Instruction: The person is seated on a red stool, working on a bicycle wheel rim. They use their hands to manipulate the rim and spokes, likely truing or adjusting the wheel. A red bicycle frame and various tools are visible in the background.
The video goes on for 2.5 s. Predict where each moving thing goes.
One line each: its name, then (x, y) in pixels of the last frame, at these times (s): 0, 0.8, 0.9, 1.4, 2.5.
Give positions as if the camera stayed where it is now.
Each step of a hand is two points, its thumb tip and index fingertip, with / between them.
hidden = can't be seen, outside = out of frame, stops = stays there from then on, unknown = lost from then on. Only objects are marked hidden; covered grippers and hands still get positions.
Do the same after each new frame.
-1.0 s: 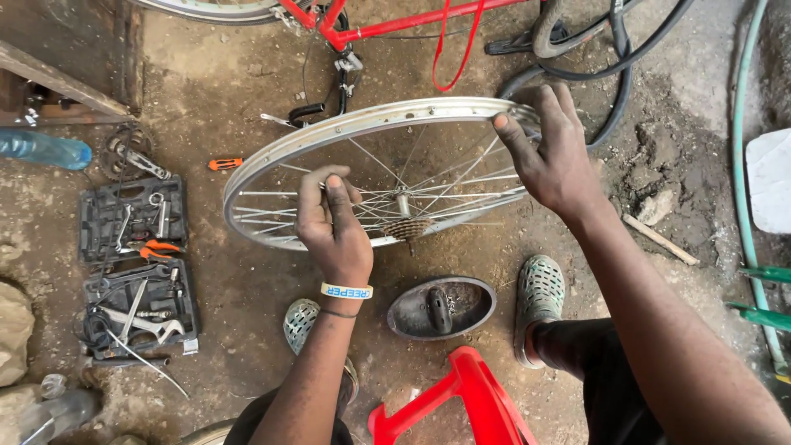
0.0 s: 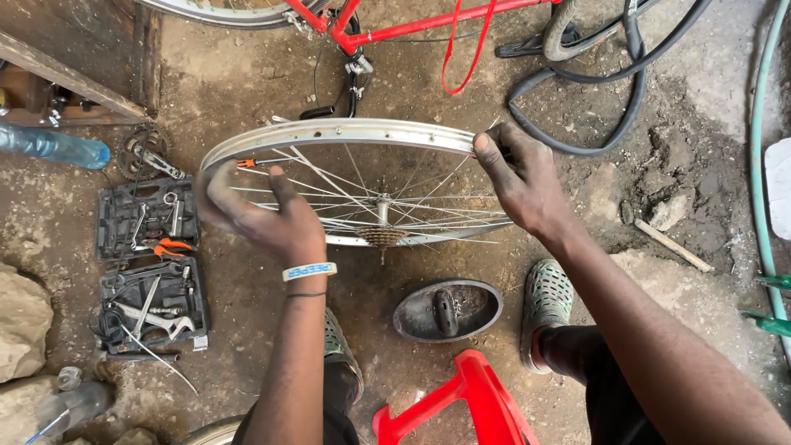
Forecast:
silver spoked bicycle wheel: (371, 185) (370, 192) (371, 196) (361, 211) (354, 232)
left hand: (268, 161)/(230, 166) (390, 273)/(378, 234) (387, 269)/(371, 232) (382, 263)/(364, 229) (400, 245)/(386, 224)
right hand: (479, 138)/(479, 158) (458, 174)/(479, 167) (460, 174)/(480, 168) (443, 193)/(466, 178) (459, 184)/(448, 145)

